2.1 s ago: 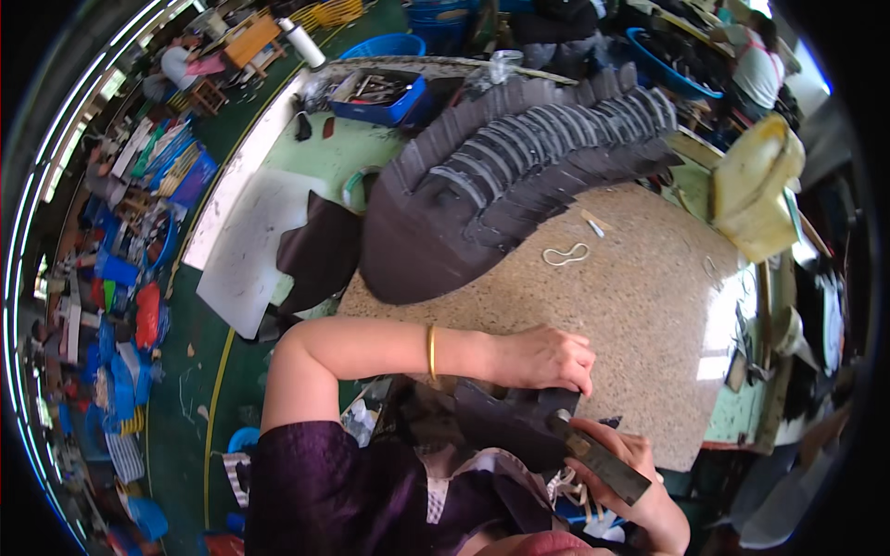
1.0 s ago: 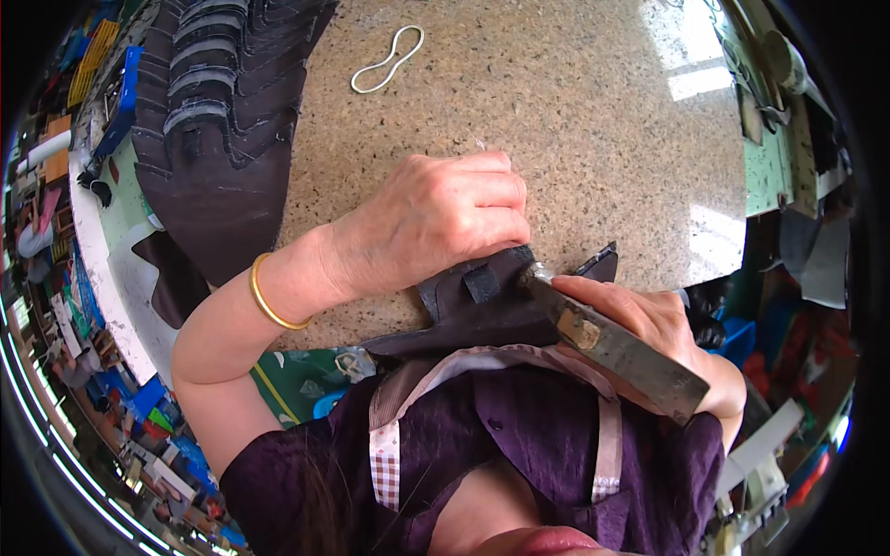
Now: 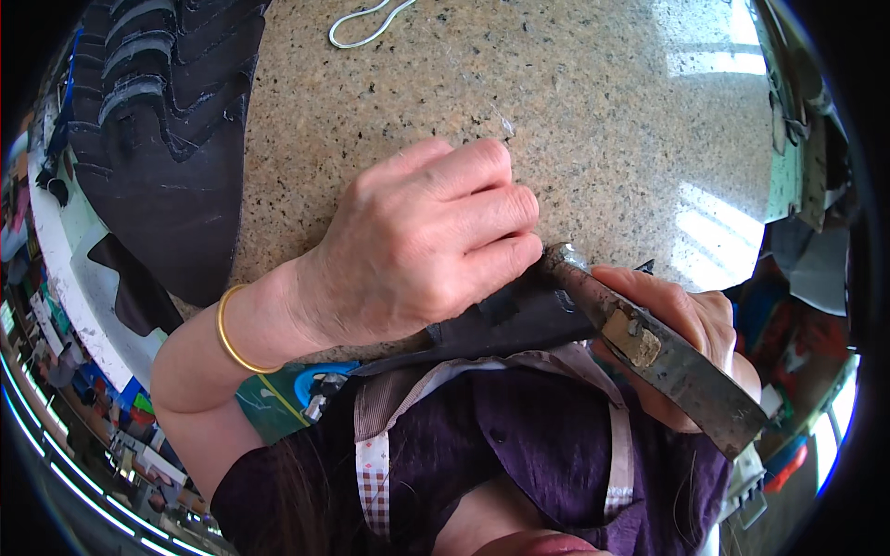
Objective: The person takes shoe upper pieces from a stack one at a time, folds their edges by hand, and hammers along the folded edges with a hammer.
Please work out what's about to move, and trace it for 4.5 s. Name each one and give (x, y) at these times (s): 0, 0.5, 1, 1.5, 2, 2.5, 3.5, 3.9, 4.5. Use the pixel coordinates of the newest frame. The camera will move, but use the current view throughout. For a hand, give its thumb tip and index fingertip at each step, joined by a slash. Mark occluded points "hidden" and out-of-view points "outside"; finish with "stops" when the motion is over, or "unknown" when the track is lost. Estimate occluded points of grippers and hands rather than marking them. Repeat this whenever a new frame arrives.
metal cobbler's hammer: (651, 353) (655, 356) (658, 345) (653, 350) (663, 332) (647, 340) (636, 348) (627, 348) (613, 357)
dark brown leather shoe upper: (503, 317) (520, 327) (520, 320) (531, 323) (526, 319) (510, 320) (540, 318) (523, 318) (523, 318)
left hand: (490, 263)/(522, 237) (502, 263)/(534, 235) (478, 289)/(504, 252) (489, 294)/(502, 263) (483, 298)/(497, 268) (470, 303)/(481, 263) (484, 316)/(486, 293) (472, 316)/(463, 297) (468, 314)/(458, 305)
right hand: (601, 344)/(607, 267) (603, 334)/(611, 266) (599, 325)/(606, 250) (599, 327)/(590, 253) (594, 338)/(592, 253) (591, 336)/(574, 256) (584, 331)/(580, 246) (568, 336)/(559, 257) (549, 348)/(537, 266)

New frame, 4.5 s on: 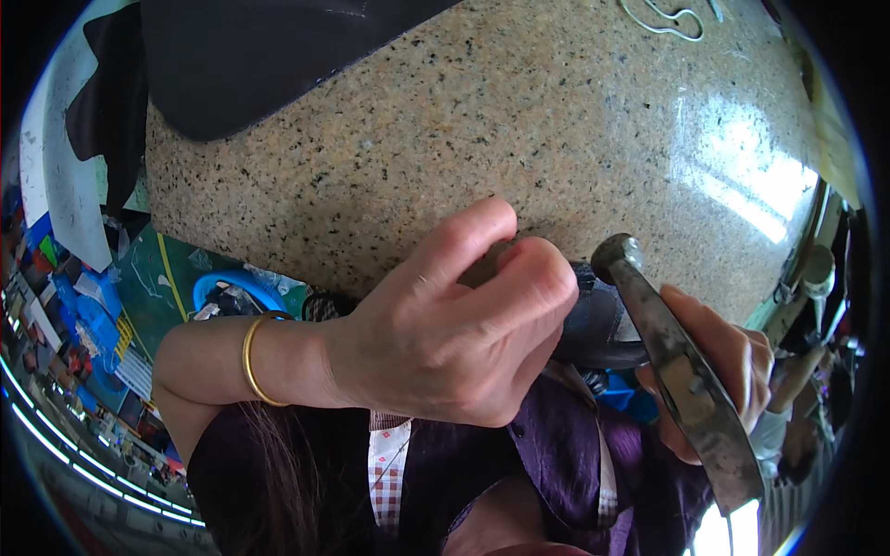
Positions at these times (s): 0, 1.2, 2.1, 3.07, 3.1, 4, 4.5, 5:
metal cobbler's hammer: (684, 384) (650, 392) (657, 370) hidden hidden hidden hidden hidden
dark brown leather shoe upper: (598, 327) (568, 328) (572, 321) (738, 241) (744, 222) (741, 188) stops
dark brown leather shoe upper: (257, 56) (257, 56) (257, 56) (257, 56) (257, 56) (257, 56) (257, 56) outside
left hand: (530, 300)/(537, 288) (493, 318)/(509, 284) (501, 321)/(504, 295) (815, 223)/(802, 191) unknown
right hand: (612, 361)/(653, 289) (591, 361)/(603, 289) (584, 360)/(602, 285) unknown

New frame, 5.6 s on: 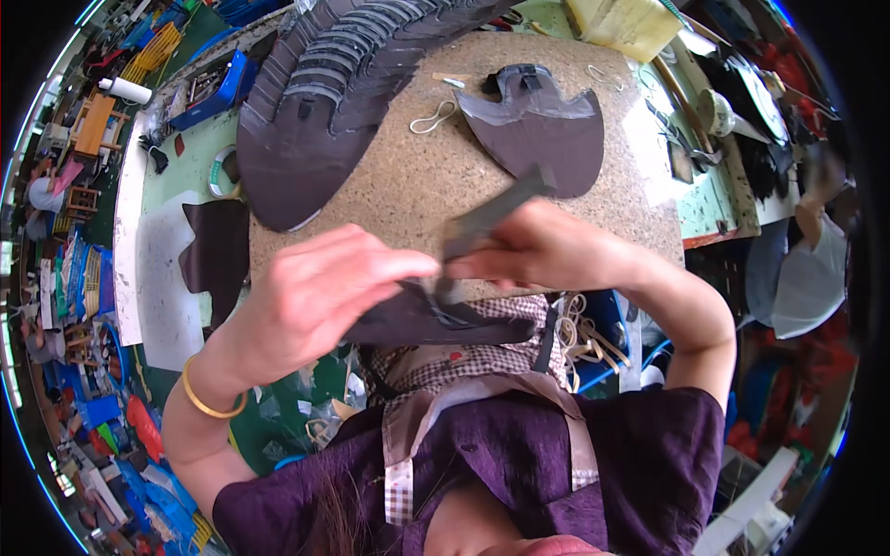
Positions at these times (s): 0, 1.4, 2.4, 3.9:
metal cobbler's hammer: (487, 222) (594, 269) (568, 252) (550, 242)
dark brown leather shoe upper: (424, 317) (488, 293) (490, 287) (496, 284)
left hand: (392, 294)/(419, 272) (486, 254)/(494, 236) (467, 255)/(481, 233) (457, 276)/(467, 248)
right hand: (461, 271)/(472, 275) (558, 291)/(551, 245) (541, 267)/(529, 224) (524, 259)/(508, 221)

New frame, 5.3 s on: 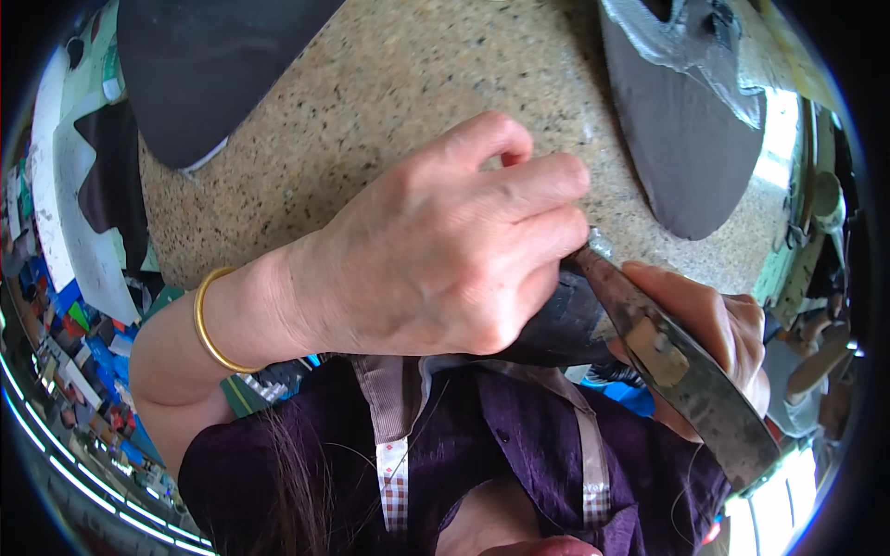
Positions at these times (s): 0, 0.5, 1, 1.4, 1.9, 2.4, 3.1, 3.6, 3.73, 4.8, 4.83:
metal cobbler's hammer: (672, 364) (659, 332) (641, 344) (650, 345) (645, 346) (632, 350) (826, 188) hidden (846, 283) (771, 222) (777, 223)
dark brown leather shoe upper: (687, 118) (687, 118) (687, 118) (687, 118) (687, 118) (687, 118) (687, 118) (685, 264) (637, 266) (662, 239) (662, 236)
dark brown leather shoe upper: (559, 322) (507, 322) (515, 337) (510, 342) (510, 338) (530, 344) (559, 337) stops
left hand: (525, 269)/(542, 251) (485, 270)/(496, 248) (483, 290)/(494, 260) (492, 283)/(494, 249) (489, 303)/(482, 271) (492, 307)/(492, 286) (682, 125)/(698, 88) (745, 159)/(771, 109) (684, 170)/(732, 141) (671, 131)/(687, 129) (670, 131)/(684, 129)
right hand: (616, 334)/(635, 270) (584, 330)/(596, 261) (576, 340)/(579, 271) (572, 356)/(587, 281) (569, 340)/(581, 271) (565, 351)/(574, 278) (791, 166)/(789, 138) unknown

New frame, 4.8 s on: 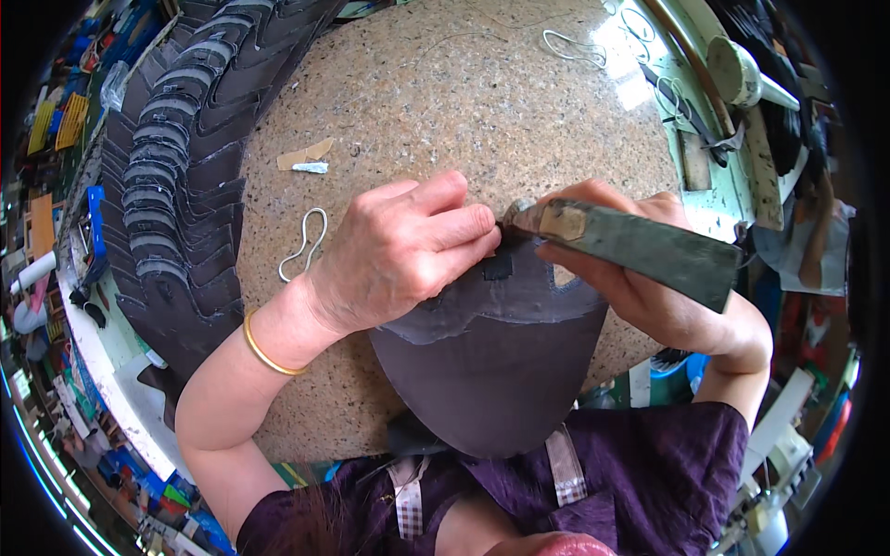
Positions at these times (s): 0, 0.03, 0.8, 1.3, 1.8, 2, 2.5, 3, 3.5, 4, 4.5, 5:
metal cobbler's hammer: (619, 239) (626, 236) (763, 285) (737, 339) (735, 522) outside outside (148, 220) (148, 200) (158, 200) (138, 210) (110, 340)
dark brown leather shoe upper: (489, 347) (487, 346) (561, 399) (623, 277) hidden hidden hidden hidden hidden hidden hidden hidden
dark brown leather shoe upper: (412, 436) (412, 436) (434, 424) (444, 418) (523, 262) stops
dark brown leather shoe upper: (181, 331) (181, 331) (181, 331) (181, 331) (181, 331) (181, 331) (181, 331) (181, 331) (181, 331) (171, 374) (178, 373) (246, 536)
left hand: (468, 248)/(478, 236) (467, 248)/(475, 238) (508, 312)/(551, 251) (408, 448)/(403, 400) (321, 186)/(320, 97) (151, 224)/(132, 184) (162, 268)/(144, 242) (178, 256)/(152, 244) (183, 265)/(149, 255) (159, 293)/(158, 259) (150, 290)/(150, 284) (162, 535)/(156, 544)
right hand: (558, 262)/(551, 224) (555, 259)/(548, 220) (729, 280)/(728, 255) (713, 343)/(714, 320) outside/(690, 520) unknown

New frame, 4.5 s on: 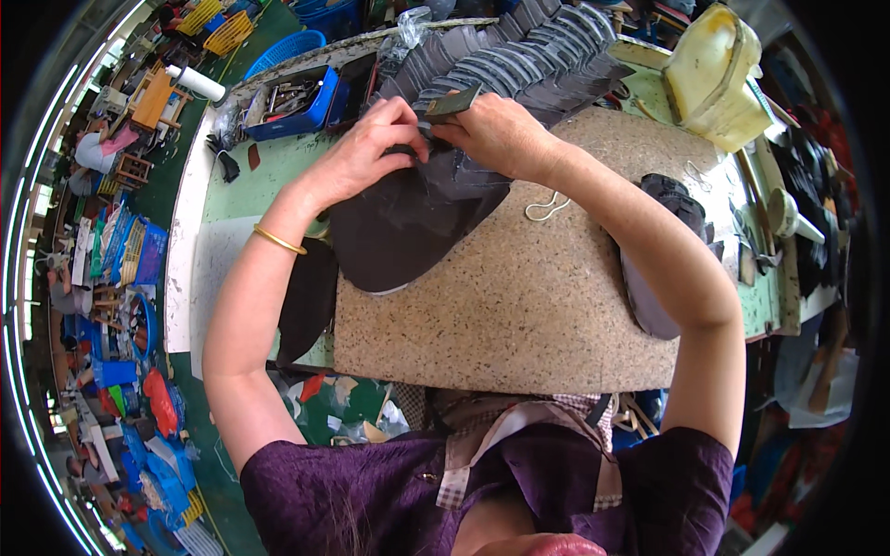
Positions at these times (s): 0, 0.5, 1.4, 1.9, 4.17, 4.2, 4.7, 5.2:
metal cobbler's hammer: (451, 106) (413, 139) (600, 460) (640, 415) (651, 377) (648, 375) (644, 364) (643, 368)
dark brown leather shoe upper: (396, 222) (407, 369) (574, 397) (560, 389) (580, 386) stops
left hand: (405, 158)/(414, 153) (289, 311)/(295, 299) (580, 360)/(597, 360) (592, 347)/(598, 338) (555, 365)/(569, 345) (552, 365)/(567, 345) (549, 370)/(560, 349) (551, 367)/(556, 348)
right hand: (435, 131)/(452, 124) (400, 203)/(413, 205) (588, 475)/(577, 441) (623, 420)/(621, 370) (619, 387)/(620, 350) (619, 383)/(619, 346) (610, 379)/(611, 341) (619, 381)/(612, 344)

